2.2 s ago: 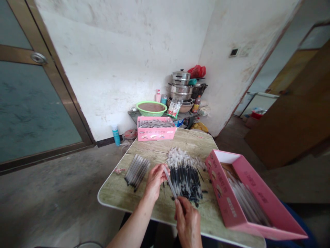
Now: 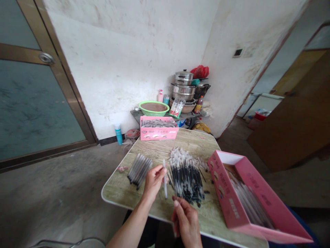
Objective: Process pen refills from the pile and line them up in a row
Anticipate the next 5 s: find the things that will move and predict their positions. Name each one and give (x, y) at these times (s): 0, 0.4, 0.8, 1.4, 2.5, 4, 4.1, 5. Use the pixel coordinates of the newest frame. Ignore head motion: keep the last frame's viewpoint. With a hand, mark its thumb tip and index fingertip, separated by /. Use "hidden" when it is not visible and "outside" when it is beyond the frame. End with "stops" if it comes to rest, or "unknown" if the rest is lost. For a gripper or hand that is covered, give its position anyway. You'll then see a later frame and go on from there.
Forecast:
translucent pen: (165, 180) (149, 170) (147, 167) (148, 175) stops
translucent pen barrel: hidden hidden hidden hidden hidden (203, 176) (202, 177) (194, 182)
black pen refill: (157, 180) (157, 180) (157, 180) hidden (165, 180) (185, 197) (185, 197) (191, 195)
left hand: (166, 170)/(167, 165) (153, 169)/(154, 166) (150, 167)/(152, 163) (162, 180)/(164, 173) (163, 177)/(163, 174) (183, 194)/(181, 183) (183, 194)/(181, 184) (181, 172)/(179, 172)
right hand: (176, 201)/(172, 202) (178, 204)/(174, 204) (178, 203)/(174, 203) (174, 204)/(170, 207) (243, 198)/(242, 200) (200, 178)/(198, 182) (199, 179)/(197, 183) (190, 183)/(190, 189)

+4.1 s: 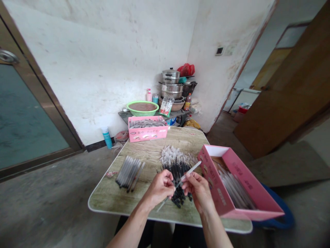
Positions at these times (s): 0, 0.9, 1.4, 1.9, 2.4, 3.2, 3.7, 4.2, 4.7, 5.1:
translucent pen barrel: (190, 172) (183, 178) (172, 183) (150, 174) (152, 174) (153, 173) (161, 173) stops
left hand: (174, 191)/(172, 181) (170, 170)/(169, 170) (170, 172)/(175, 175) (151, 167)/(151, 168) (153, 168)/(154, 169) (153, 169)/(153, 170) (161, 169)/(160, 170) stops
right hand: (187, 174)/(186, 178) (179, 179)/(180, 185) (169, 186)/(171, 193) (173, 184)/(170, 188) (165, 182)/(163, 185) (171, 182)/(171, 181) (175, 182)/(176, 180) stops

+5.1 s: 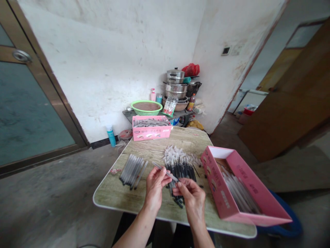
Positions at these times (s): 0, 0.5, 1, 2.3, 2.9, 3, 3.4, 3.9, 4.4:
translucent pen barrel: (166, 172) (166, 172) (166, 172) (166, 172) (156, 170) (152, 171) (153, 172) (159, 173) (174, 182)
small translucent pen cap: hidden hidden hidden hidden hidden hidden hidden (187, 153) (183, 162)
left hand: (166, 169)/(165, 171) (166, 170)/(166, 171) (167, 171)/(167, 171) (167, 169)/(167, 170) (157, 165)/(158, 164) (153, 166)/(154, 165) (155, 168)/(156, 166) (161, 170)/(162, 167) (177, 180)/(181, 178)
right hand: (180, 183)/(180, 182) (181, 182)/(178, 185) (181, 182)/(179, 187) (180, 181)/(178, 188) (180, 176)/(179, 184) (185, 172)/(183, 178) (189, 158)/(189, 158) (184, 152)/(185, 152) (186, 161)/(184, 160)

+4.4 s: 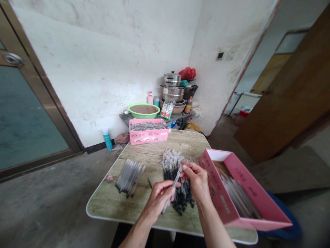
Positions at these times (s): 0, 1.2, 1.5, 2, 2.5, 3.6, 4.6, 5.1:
translucent pen barrel: (172, 189) (176, 189) (144, 172) (140, 175) (141, 172) (139, 179) hidden hidden
translucent pen barrel: hidden hidden hidden hidden hidden hidden (153, 178) (139, 175)
black pen refill: (151, 184) (151, 184) (151, 184) (151, 184) (151, 184) (151, 184) (151, 184) (150, 192)
small translucent pen cap: (181, 167) (182, 178) hidden hidden hidden hidden hidden hidden
left hand: (175, 186)/(179, 183) (178, 188)/(180, 196) (147, 173)/(149, 171) (140, 178)/(143, 171) (140, 178)/(142, 171) (167, 187)/(171, 181) (152, 173)/(155, 176) (136, 169)/(140, 172)
right hand: (184, 166)/(182, 164) (183, 175)/(182, 176) (188, 182)/(188, 175) (190, 189)/(189, 181) (193, 191)/(189, 187) (228, 194)/(227, 196) (170, 195)/(168, 200) (160, 198)/(158, 199)

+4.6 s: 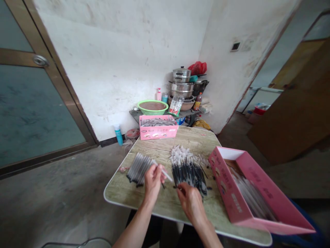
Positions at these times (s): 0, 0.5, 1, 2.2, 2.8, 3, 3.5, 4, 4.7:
translucent pen barrel: (163, 172) (150, 168) (155, 170) (158, 173) (164, 177) (168, 178) (166, 176) (165, 176) (176, 179)
black pen refill: (162, 185) (162, 185) (171, 191) (170, 193) (172, 188) hidden hidden hidden hidden
left hand: (163, 167)/(165, 170) (148, 163)/(151, 165) (152, 163)/(154, 165) (157, 166)/(159, 168) (163, 168)/(166, 171) (167, 170)/(170, 173) (164, 170)/(166, 173) (164, 169)/(166, 173) (173, 172)/(176, 175)
right hand: (180, 189)/(178, 193) (169, 191)/(168, 193) (182, 204)/(178, 205) (181, 206)/(178, 208) (176, 187)/(178, 191) (175, 189)/(178, 193) (193, 207)/(192, 209) (193, 209)/(192, 210) (191, 199)/(191, 195)

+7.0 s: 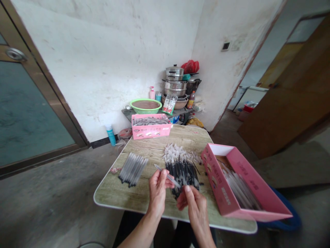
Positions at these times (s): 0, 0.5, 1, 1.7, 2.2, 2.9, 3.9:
translucent pen barrel: (168, 176) (168, 177) (168, 177) (161, 178) (162, 179) (163, 178) (177, 195)
small translucent pen cap: hidden hidden hidden hidden hidden (182, 162) (188, 172)
left hand: (166, 171)/(169, 173) (166, 172)/(169, 174) (166, 173)/(169, 174) (161, 170)/(163, 173) (162, 170)/(164, 175) (163, 171)/(167, 174) (182, 188)/(187, 195)
right hand: (185, 188)/(181, 194) (182, 190)/(181, 191) (182, 189)/(180, 197) (180, 172)/(178, 177) (174, 159)/(173, 158) (183, 160)/(181, 164) (192, 171)/(189, 175)

